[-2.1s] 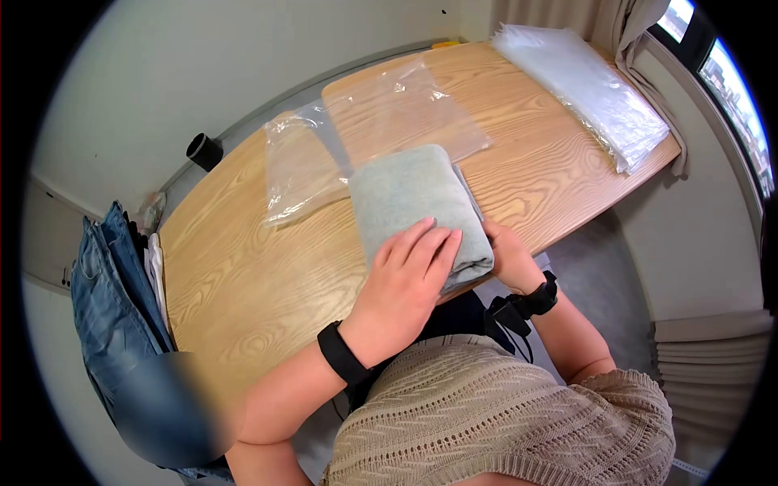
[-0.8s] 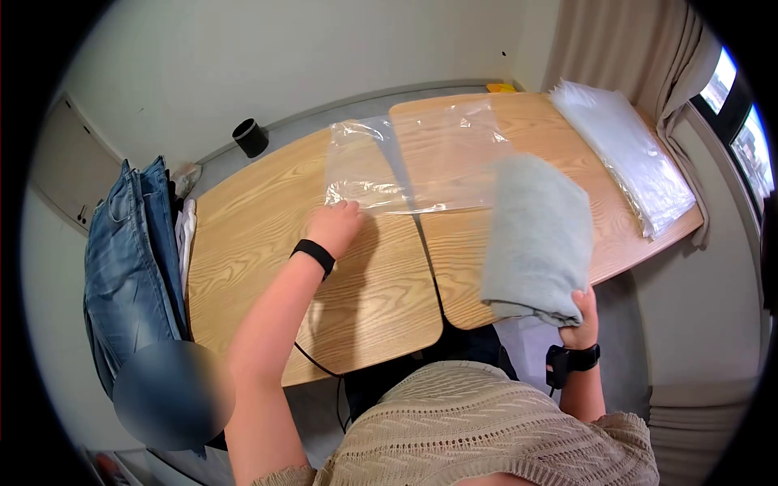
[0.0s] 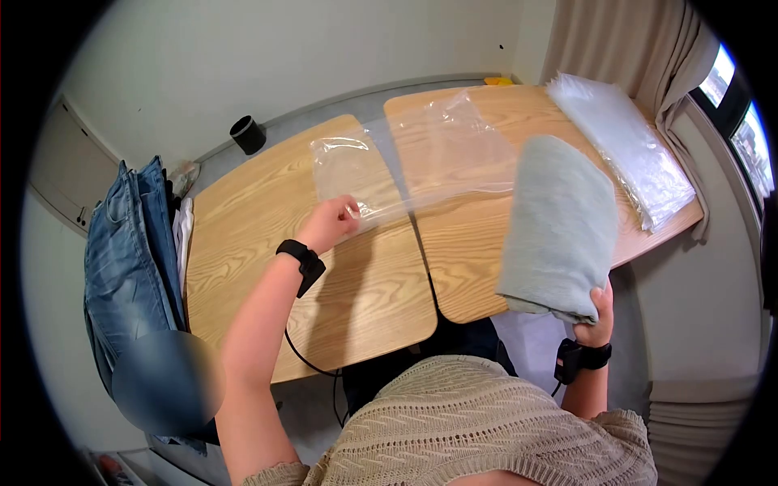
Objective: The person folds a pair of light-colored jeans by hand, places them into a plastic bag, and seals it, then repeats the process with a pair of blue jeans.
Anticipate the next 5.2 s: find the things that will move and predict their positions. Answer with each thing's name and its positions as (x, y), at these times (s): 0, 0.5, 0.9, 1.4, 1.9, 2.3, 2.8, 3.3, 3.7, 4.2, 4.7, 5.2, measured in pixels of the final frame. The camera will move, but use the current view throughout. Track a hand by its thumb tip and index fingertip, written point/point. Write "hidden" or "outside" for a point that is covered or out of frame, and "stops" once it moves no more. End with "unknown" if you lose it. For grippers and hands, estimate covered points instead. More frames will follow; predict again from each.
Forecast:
light-colored folded jeans: (559, 228) (530, 236) (469, 243) (422, 262) (416, 214) (392, 172) (387, 212) (391, 216) (369, 206) (363, 200) (350, 220) (353, 225)
clear plastic zip bag: (411, 160) (402, 170) (385, 170) (397, 156) (390, 177) (380, 193) (384, 218) (393, 223) (381, 221) (380, 221) (377, 243) (373, 249)
left hand: (352, 220)/(356, 216) (352, 232)/(366, 224) (344, 219)/(367, 180) (333, 223)/(363, 167) (361, 244)/(414, 192) (356, 282)/(416, 229) (351, 288)/(388, 245) (347, 329)/(379, 297) (343, 342)/(375, 306) (334, 342)/(361, 305) (306, 357)/(334, 334) (284, 306)/(295, 323)
right hand: (596, 286)/(587, 256) (571, 291)/(563, 256) (519, 292)/(522, 252) (470, 276)/(465, 239) (435, 230)/(441, 207) (406, 187)/(414, 170) (442, 175)/(444, 164) (419, 273)/(393, 237) (393, 232)/(374, 215) (394, 240)/(371, 228) (403, 325)/(384, 300) (494, 209)/(507, 222)

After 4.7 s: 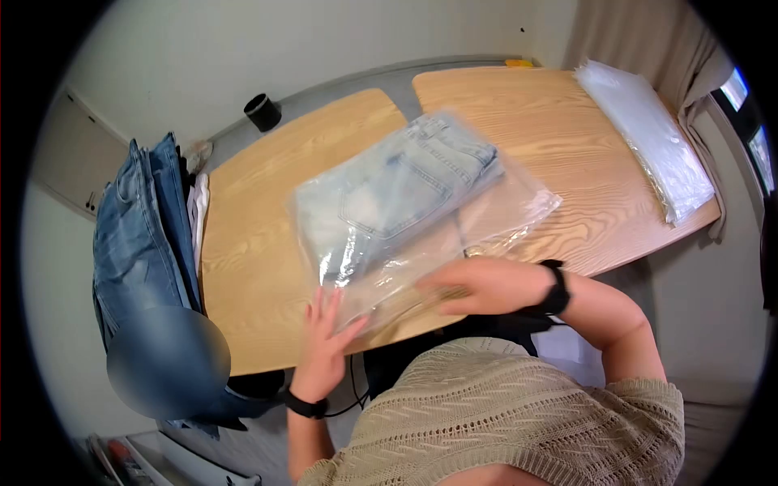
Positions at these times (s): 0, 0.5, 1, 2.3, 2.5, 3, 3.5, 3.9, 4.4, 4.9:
light-colored folded jeans: (391, 192) (390, 199) (415, 232) (434, 188) (432, 187) (434, 197) (435, 218) (436, 220) (434, 220) (429, 216)
clear plastic zip bag: (413, 219) (407, 225) (413, 203) (445, 223) (449, 218) (437, 207) (439, 227) (440, 226) (443, 226) (434, 219)
left hand: (335, 338)/(367, 314) (310, 284)/(321, 302) (192, 248)/(199, 265) (298, 282)/(328, 242) (321, 274)/(361, 259) (321, 257)/(351, 264) (314, 250)/(328, 264) (320, 249)/(330, 266) (314, 253)/(325, 261) (402, 265)/(405, 228)
right hand: (446, 305)/(425, 278) (531, 189)/(543, 204) (636, 105)/(645, 142) (587, 219)/(566, 178) (567, 212)/(532, 203) (570, 209)/(557, 204) (570, 205)/(559, 211) (564, 193)/(558, 211) (440, 249)/(433, 229) (469, 233)/(468, 206)

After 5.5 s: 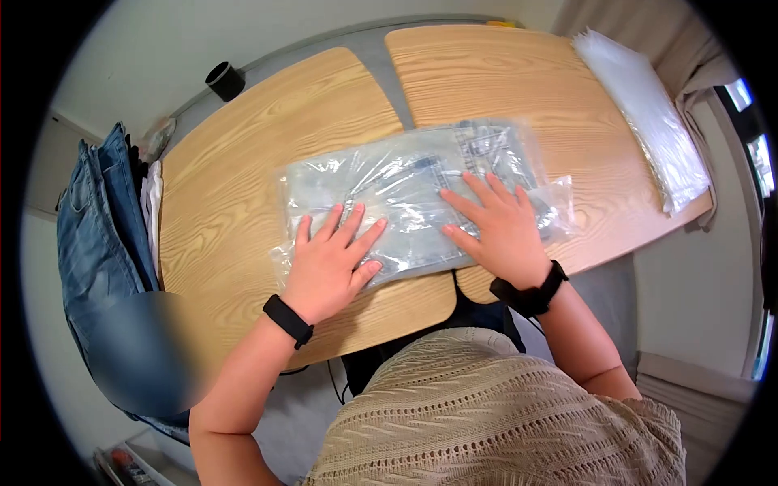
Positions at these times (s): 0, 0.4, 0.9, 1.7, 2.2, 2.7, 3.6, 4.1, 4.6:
light-colored folded jeans: (407, 198) (428, 202) (440, 192) (422, 192) (433, 214) (413, 212) (421, 208) (439, 218) (419, 201)
clear plastic zip bag: (416, 202) (437, 212) (436, 195) (429, 199) (441, 222) (418, 221) (422, 212) (440, 219) (422, 197)
left hand: (374, 261)/(380, 220) (368, 264)/(373, 222) (552, 213)/(548, 199) (555, 196)/(549, 191) (320, 251)/(316, 246) (272, 259)/(270, 254) (325, 293)/(327, 239) (291, 262)/(295, 219) (246, 210)/(250, 188)
right hand: (450, 226)/(450, 191) (566, 192)/(571, 178) (580, 192)/(571, 190) (571, 193)/(562, 189) (569, 190)/(561, 186) (572, 189)/(563, 185) (528, 246)/(527, 199) (551, 234)/(558, 182) (543, 188)/(546, 158)

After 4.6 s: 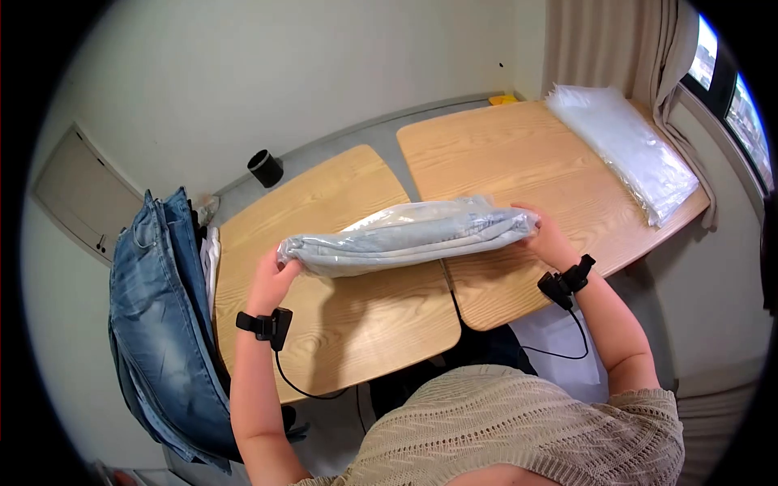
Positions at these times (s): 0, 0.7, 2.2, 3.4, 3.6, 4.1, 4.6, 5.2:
light-colored folded jeans: (407, 239) (426, 253) (476, 135) (493, 122) stops
clear plastic zip bag: (407, 236) (426, 253) (476, 135) (493, 122) stops
blue jeans: (151, 316) (151, 316) (151, 316) (156, 338) (160, 342) (151, 332) (176, 365) (207, 362)
left hand: (301, 257)/(304, 244) (307, 240)/(312, 253) (295, 341)/(289, 325) (201, 355)/(193, 359) (206, 364)/(201, 370) (191, 376)/(192, 376) (273, 383)/(275, 386) (228, 409)/(219, 388)
right hand: (513, 230)/(512, 207) (522, 174)/(528, 188) (483, 159)/(470, 134) (395, 249)/(389, 248) (394, 250)/(387, 248) (384, 271)/(380, 270) (344, 407)/(316, 385) (330, 285)/(314, 285)

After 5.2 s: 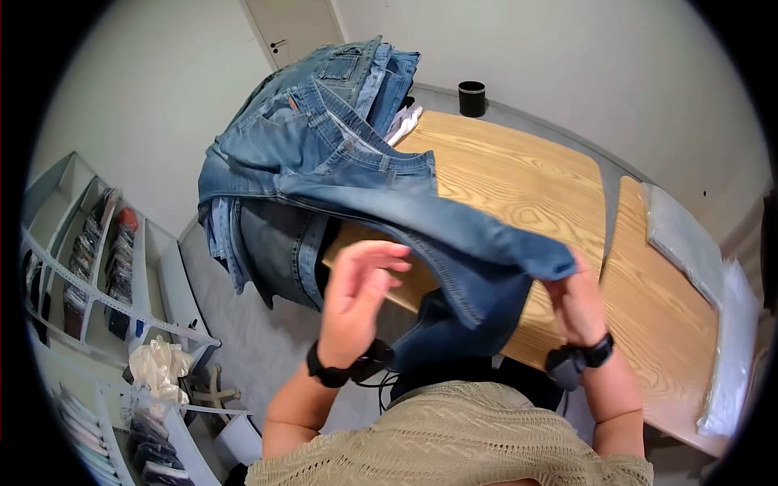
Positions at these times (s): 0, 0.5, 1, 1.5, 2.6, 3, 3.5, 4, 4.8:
blue jeans: (377, 207) (525, 280) (564, 307) (551, 321) (638, 363) (636, 378) (640, 382) (652, 368) hidden
left hand: (381, 269)/(389, 243) (368, 242)/(375, 228) (454, 212)/(434, 202) (481, 206)/(481, 206) (702, 314)/(705, 290) (674, 347)/(686, 320) (669, 347)/(682, 314) (628, 397)/(669, 360) (625, 484)/(663, 475)
right hand: (557, 253)/(545, 240) (743, 346)/(740, 331) (705, 423)/(710, 411) (652, 284)/(658, 275) (717, 322)/(716, 300) (690, 336)/(672, 341) (684, 344)/(662, 353) (684, 350)/(671, 343) unknown

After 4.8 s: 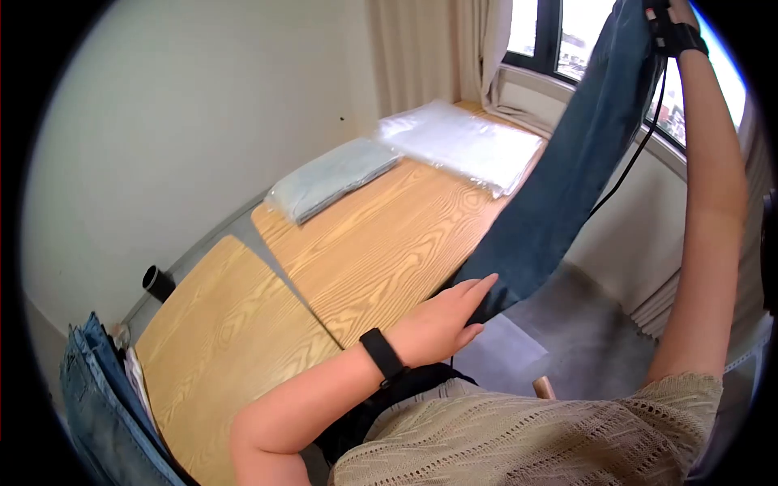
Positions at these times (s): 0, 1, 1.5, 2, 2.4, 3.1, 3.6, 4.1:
blue jeans: (571, 170) (501, 232) (501, 228) (502, 199) (510, 205) (503, 233) (466, 252) (443, 258)
left hand: (482, 325)/(493, 273) (477, 175)/(476, 83) (497, 173)/(489, 169) (545, 112)/(527, 106) (491, 35)/(471, 16) outside unknown

